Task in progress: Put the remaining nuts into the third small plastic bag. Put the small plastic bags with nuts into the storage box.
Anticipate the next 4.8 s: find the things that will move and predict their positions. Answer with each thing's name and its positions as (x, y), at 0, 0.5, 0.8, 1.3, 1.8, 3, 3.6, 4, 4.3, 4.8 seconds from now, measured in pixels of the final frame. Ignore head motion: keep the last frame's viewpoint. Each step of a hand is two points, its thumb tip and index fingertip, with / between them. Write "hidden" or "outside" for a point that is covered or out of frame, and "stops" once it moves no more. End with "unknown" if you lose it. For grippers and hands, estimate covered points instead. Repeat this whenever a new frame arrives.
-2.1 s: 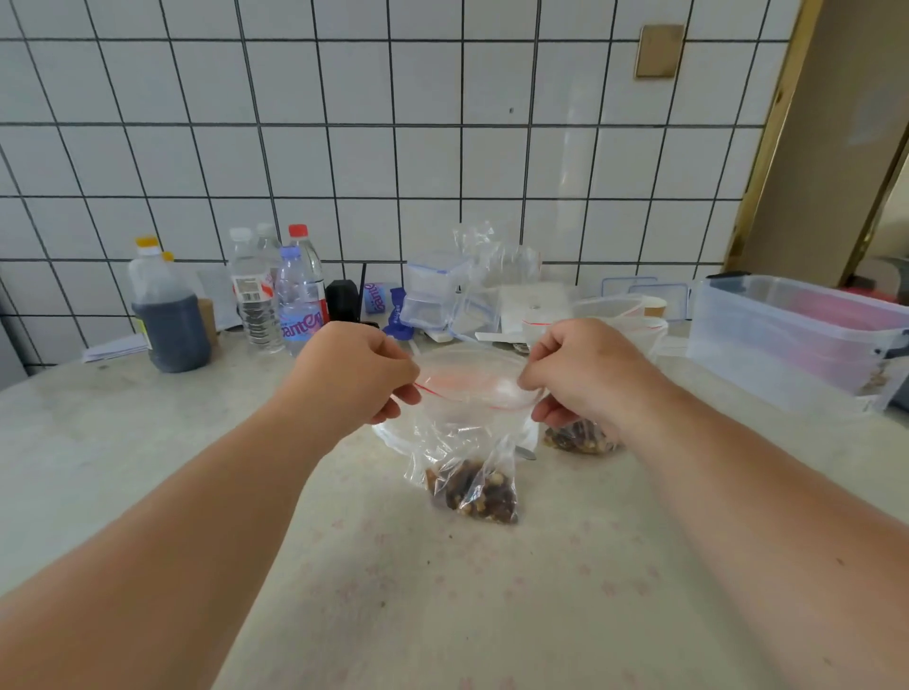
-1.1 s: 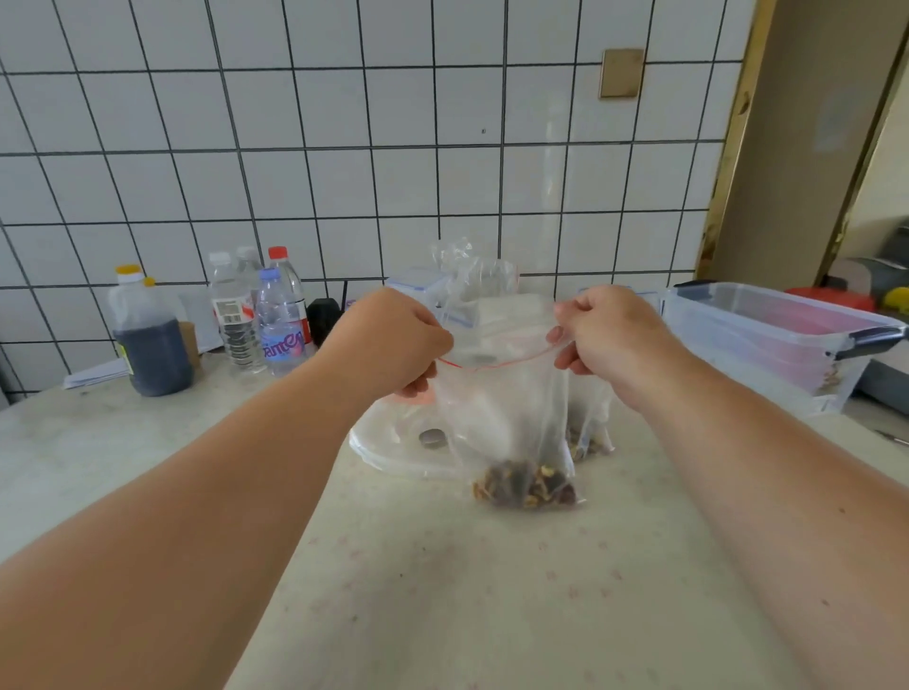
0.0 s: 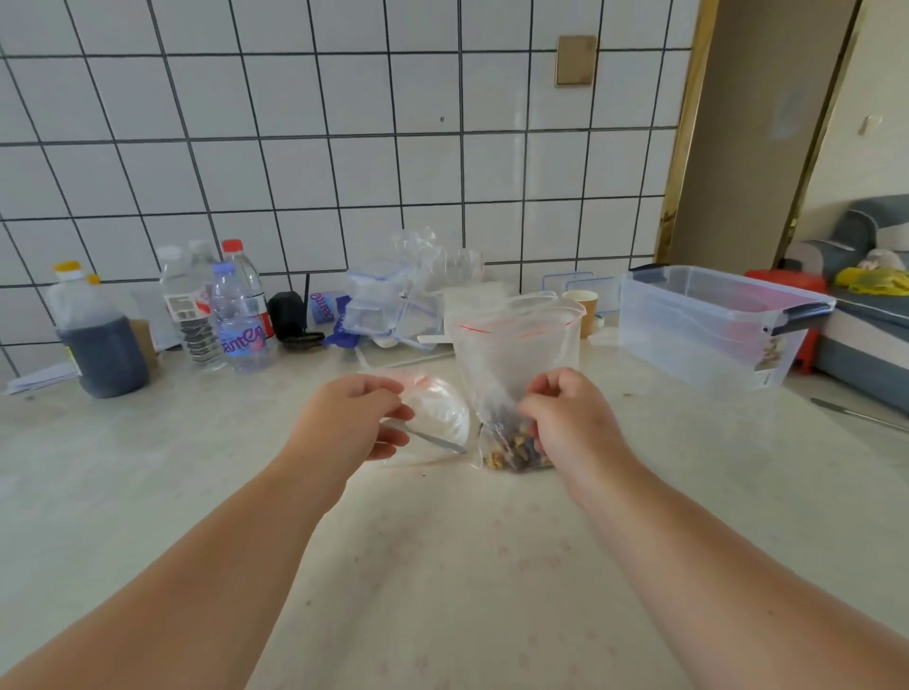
left hand: (391, 400)/(402, 390) (304, 482)/(324, 480) (306, 487)/(324, 484) (383, 477)/(405, 472) (753, 473)/(803, 482) outside outside outside outside (845, 340)/(852, 335)
right hand: (524, 408)/(524, 396) (457, 484)/(451, 477) (472, 482)/(466, 475) (564, 494)/(558, 476) outside outside outside outside outside (869, 297)/(878, 301)

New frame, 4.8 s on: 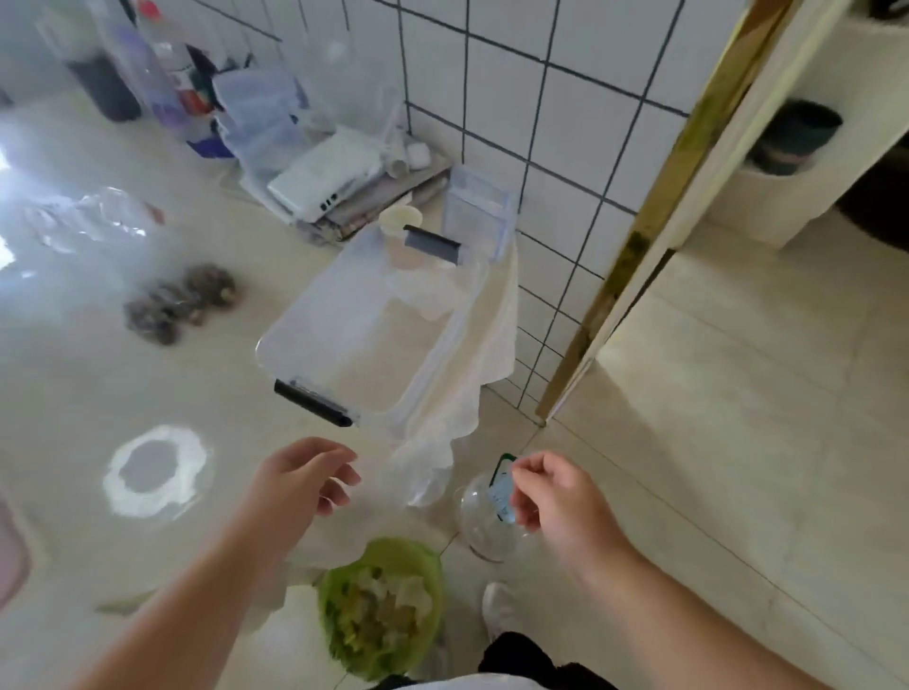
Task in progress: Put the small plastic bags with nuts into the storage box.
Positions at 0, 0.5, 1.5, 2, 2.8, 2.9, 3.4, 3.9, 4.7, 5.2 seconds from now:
clear storage box with black latches: (376, 324) (376, 324) (157, 505) outside outside outside outside outside (50, 343) (133, 303)
left hand: (335, 458)/(355, 463) (307, 442)/(325, 444) outside outside outside outside outside outside (1, 298)/outside (57, 287)/(55, 298)
right hand: (514, 472)/(508, 483) (434, 316)/(442, 353) (202, 529)/(207, 540) outside outside outside outside outside (149, 383)/(109, 384) (204, 343)/(207, 347)

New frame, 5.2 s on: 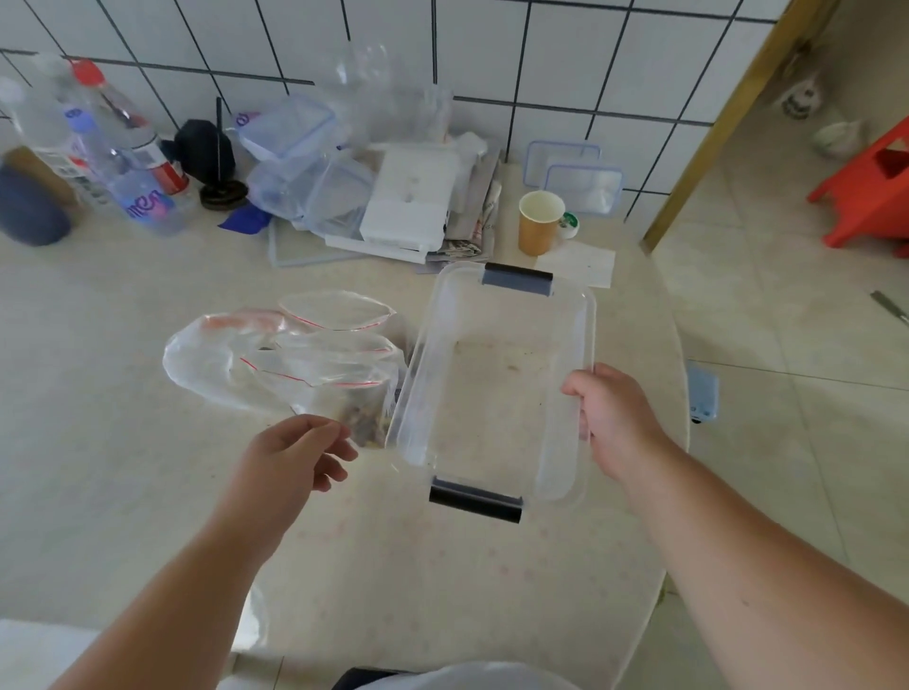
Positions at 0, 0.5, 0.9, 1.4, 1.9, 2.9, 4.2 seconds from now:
small zip bag with nuts: (338, 398) (338, 398) (338, 398) (347, 407) (341, 402) (327, 403) (321, 404)
left hand: (324, 434)/(349, 442) (312, 440)/(338, 445) (256, 420)/(282, 423) (266, 351)/(263, 353) (264, 358)/(266, 363) (262, 359)/(258, 367) (266, 360)/(254, 342)
right hand: (565, 389)/(573, 390) (575, 382)/(601, 363) (487, 368)/(488, 362) (366, 368)/(382, 361) (348, 365)/(332, 351) (294, 366)/(304, 364) (298, 362)/(297, 365)

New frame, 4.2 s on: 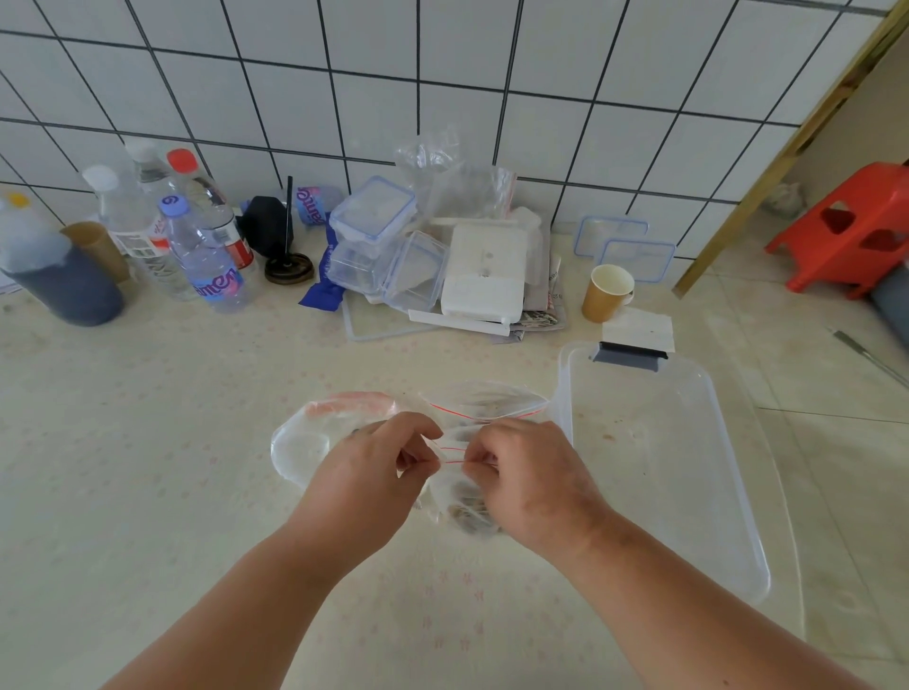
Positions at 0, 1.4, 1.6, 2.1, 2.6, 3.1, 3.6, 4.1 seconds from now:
small zip bag with nuts: (459, 495) (476, 489) (479, 489) (483, 491) (492, 498) (519, 517) (498, 505) (484, 505)
left hand: (431, 459)/(445, 447) (425, 455)/(438, 447) (427, 453)/(440, 445) (417, 459)/(428, 448) (442, 479)/(458, 453) (543, 471)/(535, 468) (440, 478)/(436, 491) (424, 470)/(424, 487)
right hand: (469, 461)/(467, 464) (507, 460)/(515, 466) (511, 459)/(522, 465) (531, 459)/(536, 468) (540, 469)/(552, 482) (541, 484)/(545, 494) (558, 475)/(582, 500) (524, 483)/(527, 483)

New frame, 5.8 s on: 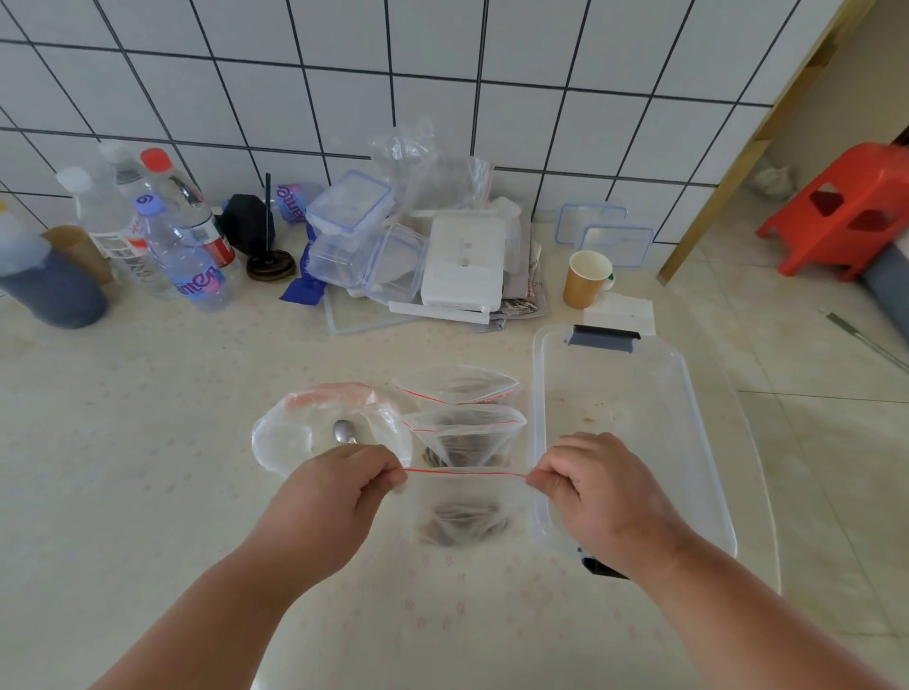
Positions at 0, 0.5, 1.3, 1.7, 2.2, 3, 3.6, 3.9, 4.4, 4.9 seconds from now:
small zip bag with nuts: (464, 434) (464, 434) (457, 447) (455, 454) (463, 450) (470, 450) (481, 451) (502, 456) (500, 453) (496, 463)
left hand: (388, 469)/(394, 493) (401, 444)/(393, 484) (416, 429)/(419, 426) (419, 437)/(404, 443) (422, 432)/(428, 439) (409, 426)/(412, 442) (473, 407)/(483, 400) (507, 418)/(512, 415) (503, 403)/(498, 409) (513, 432)/(499, 439)
right hand: (526, 472)/(544, 490) (519, 436)/(539, 466) (492, 433)/(495, 435) (480, 442)/(504, 439) (495, 451)/(503, 437) (514, 445)/(534, 440) (520, 447)/(509, 424) (512, 434)/(521, 405) (514, 427)/(515, 395) (509, 432)/(504, 388)

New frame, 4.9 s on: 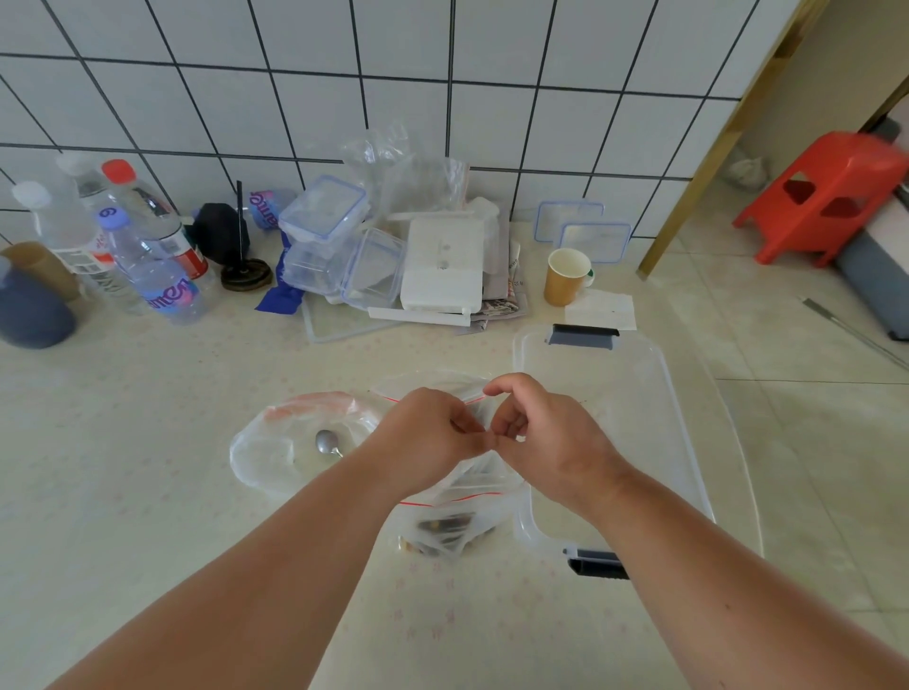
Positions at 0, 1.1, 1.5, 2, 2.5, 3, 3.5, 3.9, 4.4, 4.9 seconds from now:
small zip bag with nuts: (479, 468) (470, 454) (449, 450) (453, 454) (455, 454) (415, 459) (415, 468) (423, 461) (437, 457) (441, 454)
left hand: (494, 436)/(480, 443) (447, 424)/(465, 421) (402, 419)/(411, 417) (378, 428)/(414, 435) (398, 435)/(407, 441) (396, 436)/(412, 419) (401, 438)/(401, 435) (403, 436)/(387, 441) stops
right hand: (491, 436)/(483, 392) (503, 437)/(482, 409) (505, 442)/(478, 427) (501, 442)/(512, 437) (506, 446)/(532, 441) (417, 448)/(418, 415) (417, 431)/(413, 439) (441, 433)/(433, 441) (466, 434)/(467, 445) (480, 434)/(478, 443)

